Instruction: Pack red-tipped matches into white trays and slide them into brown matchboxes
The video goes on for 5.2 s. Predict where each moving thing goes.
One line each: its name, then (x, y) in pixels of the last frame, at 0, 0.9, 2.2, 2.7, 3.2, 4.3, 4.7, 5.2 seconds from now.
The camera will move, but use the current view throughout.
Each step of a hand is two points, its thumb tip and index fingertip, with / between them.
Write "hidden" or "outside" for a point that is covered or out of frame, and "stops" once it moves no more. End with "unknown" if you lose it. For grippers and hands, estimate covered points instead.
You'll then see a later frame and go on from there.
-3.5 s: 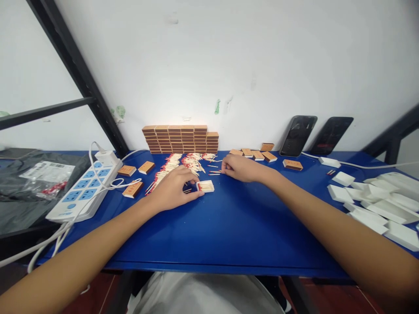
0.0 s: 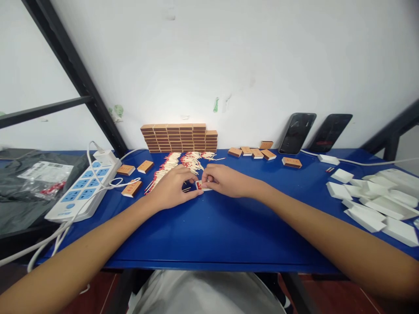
few red-tipped matches: hidden (215, 171) (217, 178) (206, 183) hidden hidden hidden hidden
red-tipped match: hidden hidden hidden hidden (218, 173) (205, 182) stops
right hand: (205, 181)/(207, 182) (220, 170)/(223, 175) (218, 177)/(224, 181) (207, 175)/(209, 177) (230, 173)/(230, 174) (205, 177)/(207, 181) (211, 183)/(211, 184) (211, 183)/(213, 184)

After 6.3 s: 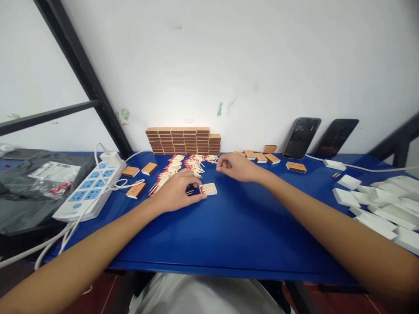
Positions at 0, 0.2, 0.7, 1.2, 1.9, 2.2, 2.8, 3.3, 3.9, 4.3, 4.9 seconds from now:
red-tipped match: hidden (211, 161) (219, 173) (209, 187) hidden hidden hidden hidden hidden hidden hidden
red-tipped match: hidden hidden hidden hidden hidden hidden hidden (212, 160) (214, 162) (212, 166) (203, 170)
right hand: (217, 170)/(218, 171) (214, 162)/(214, 160) (223, 171)/(225, 175) (216, 188)/(216, 192) (227, 157)/(227, 159) (219, 159)/(216, 159) (216, 160)/(215, 161) (215, 160)/(215, 162) (217, 162)/(219, 165) (218, 161)/(220, 165) (203, 169)/(207, 171)

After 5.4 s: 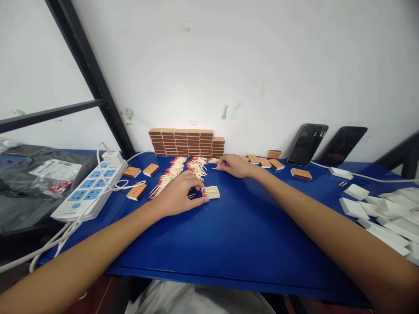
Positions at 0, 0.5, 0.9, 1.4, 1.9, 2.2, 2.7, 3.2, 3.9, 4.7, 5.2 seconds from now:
red-tipped match: hidden (218, 164) (212, 174) (206, 181) (208, 180) (209, 182) (208, 187) (208, 186) hidden hidden hidden
right hand: (218, 167)/(220, 170) (221, 164)/(224, 166) (215, 174)/(219, 176) (209, 181)/(214, 183) (210, 179)/(213, 178) (213, 183)/(218, 184) (213, 188)/(216, 188) (213, 188)/(217, 188) (210, 185)/(218, 184) (207, 184)/(218, 185) (207, 183)/(216, 185)

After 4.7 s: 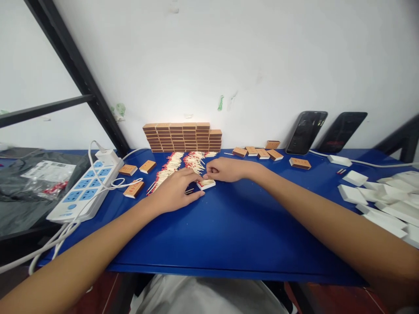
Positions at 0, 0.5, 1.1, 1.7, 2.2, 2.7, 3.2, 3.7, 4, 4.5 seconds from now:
red-tipped match: (228, 154) (228, 154) (228, 154) (228, 154) (225, 158) hidden hidden hidden (226, 164) (226, 164)
right hand: (205, 178)/(216, 179) (205, 178)/(214, 179) (217, 159)/(221, 163) (230, 156)/(227, 156) (226, 157)/(229, 160) (209, 182)/(209, 176) (206, 185)/(207, 183) (207, 182)/(207, 183) (224, 155)/(223, 156) (240, 150)/(237, 146)

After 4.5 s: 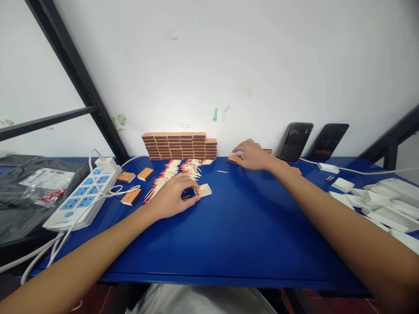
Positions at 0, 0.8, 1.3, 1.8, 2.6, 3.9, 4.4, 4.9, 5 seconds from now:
white match tray: (203, 191) (201, 189) (201, 189) (201, 189) (201, 189) (202, 190) (199, 184) stops
brown matchbox sleeve: (234, 160) (234, 160) (234, 160) hidden hidden (230, 165) (221, 166) (217, 180) (217, 180)
red-tipped match: (222, 172) (206, 177) (201, 185) hidden hidden hidden hidden hidden hidden
left hand: (200, 197)/(200, 192) (198, 195)/(199, 184) (197, 195)/(199, 184) (197, 195)/(199, 182) (197, 195)/(199, 178) (198, 195)/(201, 182) (199, 190)/(196, 183) stops
right hand: (235, 159)/(232, 154) (203, 173)/(203, 175) (204, 189)/(205, 190) (207, 161)/(207, 162) (207, 172)/(208, 175) (239, 161)/(226, 155) (223, 177)/(218, 165) (219, 188)/(212, 182) (218, 188)/(210, 179)

